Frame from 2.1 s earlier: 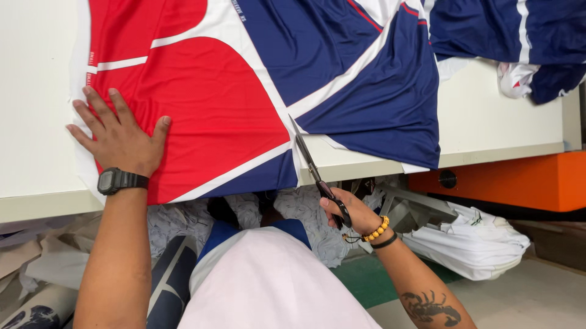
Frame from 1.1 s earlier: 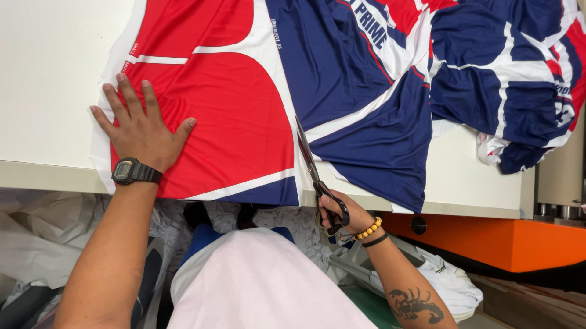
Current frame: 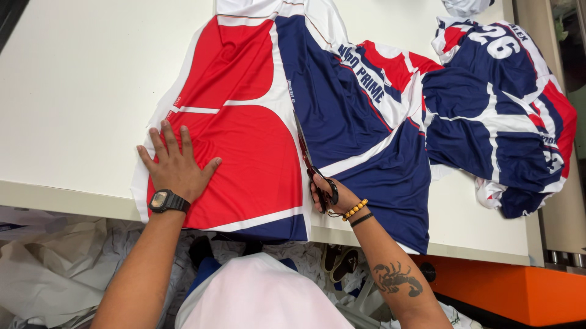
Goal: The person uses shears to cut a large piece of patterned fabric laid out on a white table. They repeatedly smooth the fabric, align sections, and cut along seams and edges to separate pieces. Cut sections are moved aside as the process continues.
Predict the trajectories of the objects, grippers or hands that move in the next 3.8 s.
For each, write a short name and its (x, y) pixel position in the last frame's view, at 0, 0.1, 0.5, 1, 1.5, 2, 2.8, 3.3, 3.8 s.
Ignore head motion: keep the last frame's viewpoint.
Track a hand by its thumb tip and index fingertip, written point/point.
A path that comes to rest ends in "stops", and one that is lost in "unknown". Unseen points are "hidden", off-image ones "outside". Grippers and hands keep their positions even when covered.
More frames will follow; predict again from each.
black-handled shears: (309, 164) (308, 163) (306, 155) (298, 132) (296, 115) (292, 109) (372, 176) (316, 199) (298, 171)
large navy, red and white printed fabric: (394, 128) (394, 128) (394, 128) (394, 128) (394, 128) (394, 128) (407, 134) (416, 89) (399, 82)
red and white fabric panel: (233, 123) (233, 123) (233, 123) (233, 123) (233, 123) (233, 123) (232, 153) (229, 135) (229, 146)
left hand: (219, 160)/(182, 125) (219, 160)/(182, 126) (221, 160)/(183, 126) (225, 161)/(185, 127) (230, 163)/(184, 129) (230, 167)/(183, 132) (221, 132)/(197, 110) (217, 70)/(193, 38) (217, 77)/(189, 46)
right hand: (317, 174)/(315, 190) (314, 171)/(313, 188) (312, 162)/(311, 180) (303, 133)/(304, 153) (300, 113)/(302, 135) (290, 110)/(295, 127) (360, 198)/(378, 189) (325, 218)/(323, 226) (301, 187)/(306, 200)

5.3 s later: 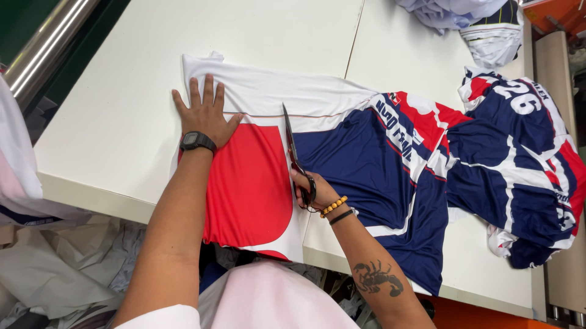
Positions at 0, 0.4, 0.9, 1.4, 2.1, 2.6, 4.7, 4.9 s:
black-handled shears: (294, 159) (293, 141) (287, 117) (304, 133) (408, 81) (255, 191) (232, 195) (249, 196)
red and white fabric panel: (245, 178) (245, 178) (245, 178) (240, 176) (335, 117) (174, 309) (138, 199) (183, 196)
left hand: (242, 115)/(219, 84) (243, 115)/(221, 84) (243, 116)/(222, 82) (232, 99)/(228, 97) (295, 264)/(288, 250) outside (179, 264)/(174, 237) (212, 295)/(213, 269)
right hand: (294, 170)/(295, 186) (294, 144)/(296, 163) (290, 118)/(291, 140) (282, 163)/(289, 157) (398, 48)/(379, 42) (268, 224)/(265, 206) (242, 245)/(222, 221) (244, 252)/(236, 228)

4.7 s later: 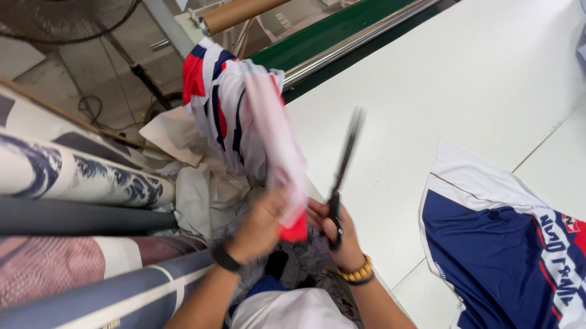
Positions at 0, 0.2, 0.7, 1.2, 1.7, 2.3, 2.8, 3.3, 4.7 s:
black-handled shears: (341, 185) (350, 195) (504, 266) (332, 217) outside outside outside outside outside
large navy, red and white printed fabric: (504, 247) (504, 247) (504, 247) (504, 247) (504, 247) (504, 247) outside hidden outside
red and white fabric panel: (282, 155) (303, 173) (318, 214) (164, 194) (242, 92) hidden hidden hidden hidden
left hand: (286, 203)/(293, 185) (287, 244)/(296, 230) (244, 190)/(247, 185) (101, 117)/(122, 111) (252, 50)/(240, 29) (446, 311)/(463, 298) outside unknown
right hand: (330, 221)/(321, 202) (324, 231)/(326, 214) (447, 289)/(454, 278) (314, 249)/(318, 235) (376, 316)/(375, 317) outside outside outside outside

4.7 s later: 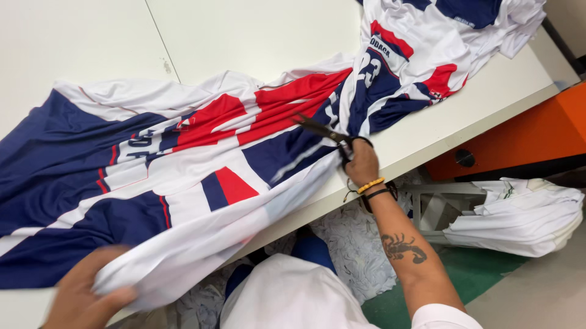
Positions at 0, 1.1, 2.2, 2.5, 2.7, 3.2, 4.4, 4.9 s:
black-handled shears: (337, 138) (392, 2) (365, 179) (348, 252) (343, 265) (320, 247) (299, 207) (296, 187)
large navy, red and white printed fabric: (238, 155) (122, 43) (247, 114) stops
left hand: (150, 275)/(144, 240) (12, 202)/outside (298, 223)/(292, 199) (296, 223)/(294, 203) (293, 214)/(291, 198) (294, 208)/(291, 205) (287, 208)/(282, 207) (287, 210)/(283, 209)
right hand: (350, 156)/(349, 143) (385, 5)/(377, 5) (360, 219)/(352, 204) (356, 278)/(348, 278) (351, 288)/(347, 293) (323, 272)/(322, 278) (301, 221)/(300, 238) (300, 195)/(298, 216)

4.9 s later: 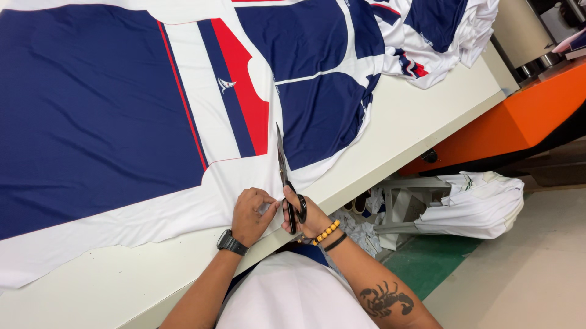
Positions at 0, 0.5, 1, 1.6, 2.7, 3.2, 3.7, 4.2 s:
black-handled shears: (285, 180) (286, 163) (290, 142) (293, 125) (287, 92) (285, 81) (276, 65) (266, 48)
right hand: (289, 188)/(287, 209) (286, 167)/(287, 187) (291, 148)/(297, 167) (292, 126)/(299, 145) (282, 91)/(292, 108) (281, 80)/(292, 96) (273, 64)/(284, 84) (261, 44)/(273, 66)

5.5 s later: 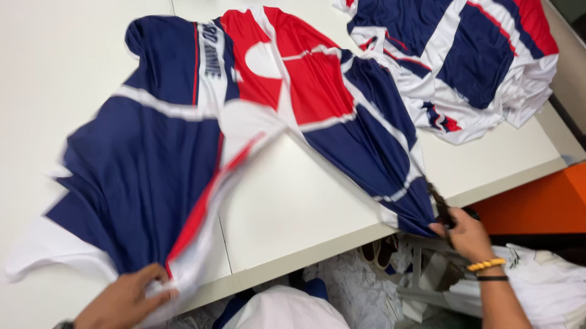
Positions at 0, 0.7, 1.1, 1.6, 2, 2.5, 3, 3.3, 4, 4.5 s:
black-handled shears: (438, 201) (404, 171) (385, 168) (322, 268) (317, 243) (313, 239) (311, 225) (306, 213) (310, 191) (317, 171)
large navy, red and white printed fabric: (275, 105) (277, 145) (270, 151) (262, 170) stops
left hand: (170, 278)/(162, 263) (167, 237)/(125, 225) (180, 245)/(146, 217) (273, 257)/(263, 215) (281, 305)/(288, 275) (282, 309)/(291, 281) (280, 312)/(290, 282) (280, 314)/(290, 284) (282, 309)/(289, 280) (287, 298)/(289, 264)
right hand: (427, 219)/(440, 212) (397, 198)/(416, 193) (382, 204)/(401, 192) (325, 291)/(327, 300) (319, 258)/(320, 271) (313, 252)/(316, 267) (313, 237)/(314, 254) (304, 222)/(309, 238) (308, 196)/(313, 214) (319, 177)/(325, 194)

